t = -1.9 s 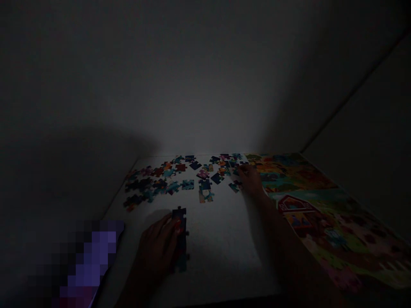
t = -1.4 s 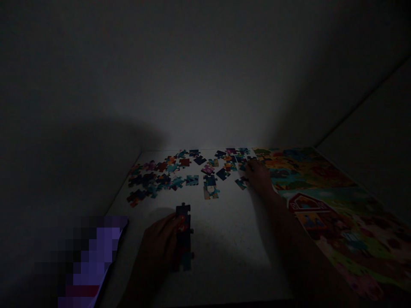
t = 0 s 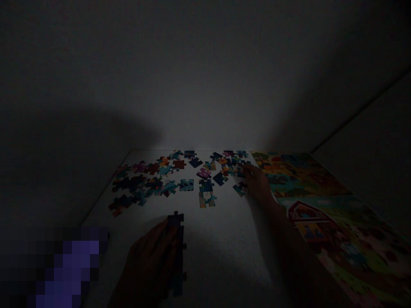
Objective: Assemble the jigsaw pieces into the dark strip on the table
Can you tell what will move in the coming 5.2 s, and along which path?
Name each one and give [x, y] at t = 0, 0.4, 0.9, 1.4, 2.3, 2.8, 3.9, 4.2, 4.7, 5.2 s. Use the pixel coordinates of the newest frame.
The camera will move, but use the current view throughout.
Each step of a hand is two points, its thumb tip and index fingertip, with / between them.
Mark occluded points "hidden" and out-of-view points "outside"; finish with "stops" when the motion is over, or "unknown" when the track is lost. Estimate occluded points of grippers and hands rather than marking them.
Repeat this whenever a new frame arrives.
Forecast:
dark indigo jigsaw piece: [220, 179] [220, 179] [220, 179] [221, 184] [229, 179] stops
joined teal and beige jigsaw pieces: [207, 193] [207, 193] [207, 193] [207, 193] [207, 193] [207, 193] [215, 187] stops
left hand: [168, 250]/[177, 228] [170, 251]/[176, 228] [177, 224]/[178, 209] [175, 227]/[178, 210] [170, 231]/[174, 213] [171, 231]/[175, 214] [171, 230]/[175, 212] [171, 227]/[174, 210] [175, 189]/[179, 179] [197, 165]/[193, 159]
right hand: [246, 171]/[240, 168] [247, 169]/[242, 168] [229, 185]/[221, 176] [228, 189]/[226, 186] [248, 178]/[241, 175] [210, 197]/[209, 185] [225, 189]/[224, 179] [228, 180]/[225, 177] [246, 173]/[242, 170] [244, 174]/[241, 171]

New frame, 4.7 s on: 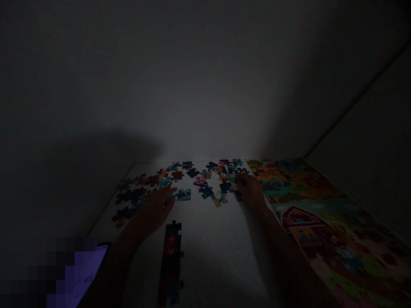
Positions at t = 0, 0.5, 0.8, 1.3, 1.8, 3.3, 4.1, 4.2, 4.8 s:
dark navy corner jigsaw piece: [193, 173] [193, 173] [193, 173] [193, 172] hidden [198, 197] [199, 202] [198, 203] [179, 210]
left hand: [173, 199]/[177, 190] [194, 176]/[191, 170] [194, 176]/[191, 170] [191, 176]/[193, 172] [187, 171]/[192, 166] [192, 198]/[200, 194] [166, 238]/[173, 225] [164, 246]/[170, 232] [177, 263]/[174, 234]
right hand: [241, 181]/[237, 178] [239, 182]/[236, 179] [239, 182]/[237, 179] [239, 182]/[237, 179] [238, 183]/[236, 179] [202, 199]/[200, 190] [202, 204]/[198, 194] [202, 205]/[198, 195] [181, 212]/[181, 203]

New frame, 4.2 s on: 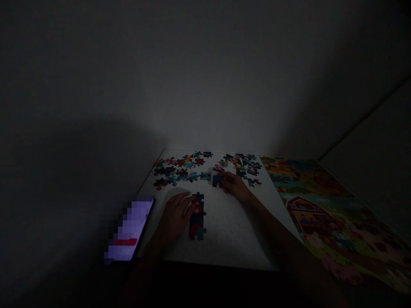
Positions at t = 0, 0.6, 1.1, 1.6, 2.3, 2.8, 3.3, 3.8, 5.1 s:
dark navy corner jigsaw piece: [217, 181] [202, 184] [199, 187] stops
left hand: [192, 205]/[195, 197] [200, 218]/[197, 200] [198, 214]/[198, 199] [199, 213]/[197, 197] [198, 213]/[196, 196] [197, 212]/[195, 195] [203, 215]/[193, 195] [202, 215]/[194, 194] [198, 212]/[193, 193]
right hand: [220, 182]/[217, 175] [204, 185]/[203, 180] [201, 188]/[200, 182] [201, 189]/[199, 183] [201, 189]/[198, 184] [203, 188]/[198, 183] [203, 191]/[199, 189] [205, 190]/[198, 188] unknown

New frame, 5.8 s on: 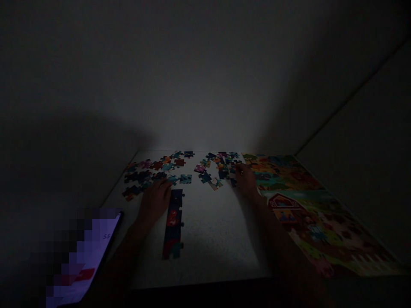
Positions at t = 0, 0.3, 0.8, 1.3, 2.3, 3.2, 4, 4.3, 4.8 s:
left hand: [168, 188]/[172, 183] [165, 182]/[173, 178] [166, 181]/[172, 173] [168, 178]/[170, 172] stops
right hand: [236, 169]/[232, 167] [238, 171]/[234, 169] [239, 172]/[234, 169] [249, 171]/[243, 166] [236, 171]/[234, 169] [235, 169]/[233, 168] [213, 159]/[214, 154] stops

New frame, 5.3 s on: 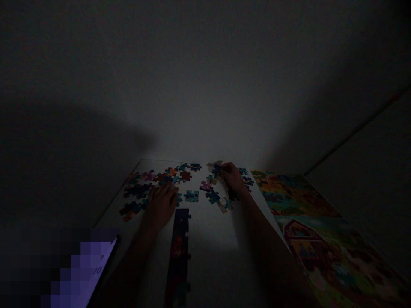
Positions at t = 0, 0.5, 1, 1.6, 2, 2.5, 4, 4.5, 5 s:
dark blue edge jigsaw piece: [218, 169] [212, 173] [205, 203] [203, 213] [203, 214] [199, 215] [192, 216] stops
left hand: [175, 195]/[177, 189] [175, 195]/[178, 189] [176, 195]/[179, 190] [176, 195]/[179, 190] [176, 195]/[179, 190] [177, 195]/[180, 190] [182, 212]/[187, 207] [183, 214]/[189, 210] [184, 214]/[190, 209]
right hand: [221, 171]/[222, 167] [217, 173]/[218, 170] [210, 203]/[210, 198] [209, 211]/[208, 206] [208, 212]/[207, 208] [202, 217]/[199, 206] [197, 224]/[193, 210] stops

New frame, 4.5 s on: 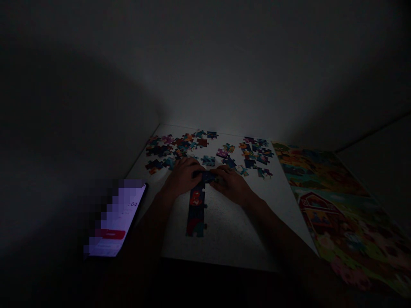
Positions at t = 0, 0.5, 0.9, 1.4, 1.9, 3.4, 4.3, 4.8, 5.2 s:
right hand: [211, 183]/[208, 172] [211, 183]/[208, 174] [211, 183]/[207, 175] [214, 179]/[209, 171] [232, 169]/[226, 166] [242, 160]/[236, 157] [242, 148]/[237, 144] [237, 153]/[234, 149] [219, 138]/[217, 132]

